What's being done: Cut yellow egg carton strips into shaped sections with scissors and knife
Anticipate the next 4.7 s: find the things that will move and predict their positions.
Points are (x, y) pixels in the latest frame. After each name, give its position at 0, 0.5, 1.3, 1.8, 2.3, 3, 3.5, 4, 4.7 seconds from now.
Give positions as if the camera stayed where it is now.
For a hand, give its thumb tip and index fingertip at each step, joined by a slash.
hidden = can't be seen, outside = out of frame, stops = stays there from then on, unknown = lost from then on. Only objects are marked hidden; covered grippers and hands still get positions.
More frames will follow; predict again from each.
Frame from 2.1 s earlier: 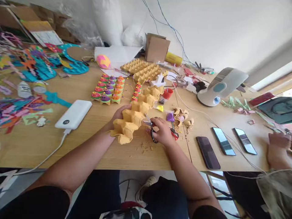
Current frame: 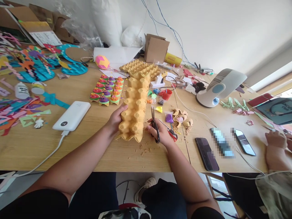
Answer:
yellow egg carton strip: (136, 106) (137, 108) (138, 113) (137, 121) (135, 112) (134, 108) stops
black-handled scissors: (154, 123) (155, 124) (154, 142) (150, 154) (143, 150) (142, 143) (143, 143) (145, 144) (144, 147)
left hand: (129, 105)/(132, 102) (130, 106)/(134, 104) (134, 111)/(139, 106) (131, 125)/(138, 120) (129, 124)/(135, 119) (130, 124)/(136, 117) (131, 124)/(136, 116) stops
right hand: (146, 126)/(148, 123) (158, 119)/(148, 127) (153, 136)/(147, 141) (142, 150)/(143, 152) (136, 149)/(140, 146) (137, 143)/(143, 141) (138, 142)/(144, 142) (140, 145)/(145, 143) (137, 148)/(143, 145)

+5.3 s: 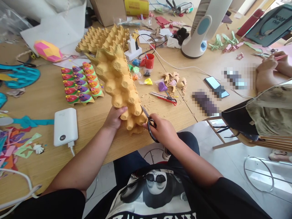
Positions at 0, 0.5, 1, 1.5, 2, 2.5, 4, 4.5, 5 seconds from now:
yellow egg carton strip: (121, 89) (122, 90) (124, 92) (128, 95) (128, 99) (126, 99) (128, 97) (128, 98) (126, 96)
black-handled scissors: (149, 120) (150, 121) (154, 121) (154, 123) (151, 122) (150, 119) (156, 118) (152, 119) (152, 118)
left hand: (128, 107)/(128, 95) (128, 107)/(127, 98) (125, 105)/(127, 96) (124, 104)/(127, 98) (126, 105)/(130, 103) (124, 104)/(129, 103) (127, 105)/(130, 101) stops
right hand: (144, 123)/(148, 121) (145, 122)/(149, 121) (146, 124)/(150, 120) (152, 127)/(150, 120) (149, 126)/(149, 118) (150, 122)/(149, 116) (150, 122)/(152, 116) stops

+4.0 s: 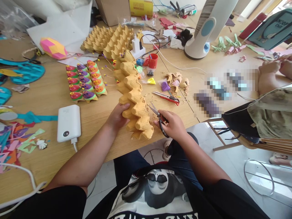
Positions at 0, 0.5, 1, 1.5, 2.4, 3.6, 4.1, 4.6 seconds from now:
yellow egg carton strip: (133, 96) (132, 96) (131, 94) (130, 94) (132, 95) (134, 99) (135, 103) (135, 105)
left hand: (131, 103)/(134, 100) (131, 103)/(134, 99) (130, 102)/(134, 98) (130, 102)/(132, 97) (132, 105)/(128, 90) (131, 105)/(133, 97) (131, 105)/(133, 101) (131, 106)/(135, 104)

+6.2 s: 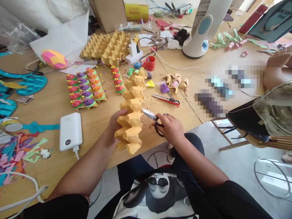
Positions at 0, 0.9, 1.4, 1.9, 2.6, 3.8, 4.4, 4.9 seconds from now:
black-handled scissors: (155, 119) (153, 120) (152, 117) (152, 117) (154, 116) (151, 118) (149, 119) (147, 120)
right hand: (152, 123)/(155, 118) (149, 125)/(151, 120) (148, 121)/(151, 115) (147, 120)/(150, 113) (148, 118)/(152, 116) (146, 120)/(149, 117) (142, 122)/(146, 118) (139, 124)/(145, 123)

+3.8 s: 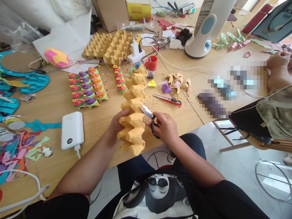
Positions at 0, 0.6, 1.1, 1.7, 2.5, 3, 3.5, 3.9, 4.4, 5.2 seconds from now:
yellow egg carton strip: (134, 109) (133, 108) (132, 109) (135, 108) (137, 107) (137, 105) (136, 104) (136, 104) (137, 105) (135, 102)
black-handled scissors: (152, 118) (150, 119) (149, 120) (156, 121) (157, 120) (158, 120) (157, 119) (159, 119) (165, 116) (159, 117)
left hand: (130, 109)/(134, 111) (128, 110)/(131, 113) (128, 110)/(129, 114) (132, 108)/(134, 110) (133, 110)/(137, 108) (134, 112)/(133, 98) (135, 112)/(131, 96) (134, 112)/(133, 98) (132, 110)/(136, 107) (134, 111)/(131, 97)
right hand: (147, 121)/(150, 117) (143, 122)/(147, 118) (141, 124)/(146, 123) (154, 121)/(150, 126) (150, 122)/(153, 123) (150, 123)/(153, 122) (152, 121)/(156, 122) (150, 121)/(155, 123) (165, 107)/(157, 119) (153, 116)/(155, 121)

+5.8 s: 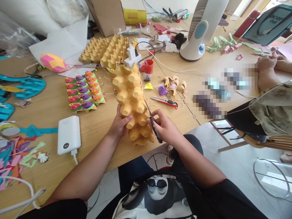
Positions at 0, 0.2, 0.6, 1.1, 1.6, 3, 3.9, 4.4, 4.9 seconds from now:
yellow egg carton strip: (133, 103) (133, 104) (133, 104) (133, 104) (134, 106) (130, 101) (133, 104) (137, 108) (137, 109)
black-handled scissors: (152, 120) (152, 121) (153, 120) (154, 120) (157, 120) (152, 121) (159, 121) (156, 121) (156, 121)
right hand: (145, 121)/(151, 119) (145, 120)/(151, 120) (146, 120)/(152, 120) (146, 122)/(153, 120) (155, 118)/(155, 121) (145, 122)/(153, 123) (151, 123)/(155, 120) (151, 124)/(153, 121) (150, 125)/(155, 122)

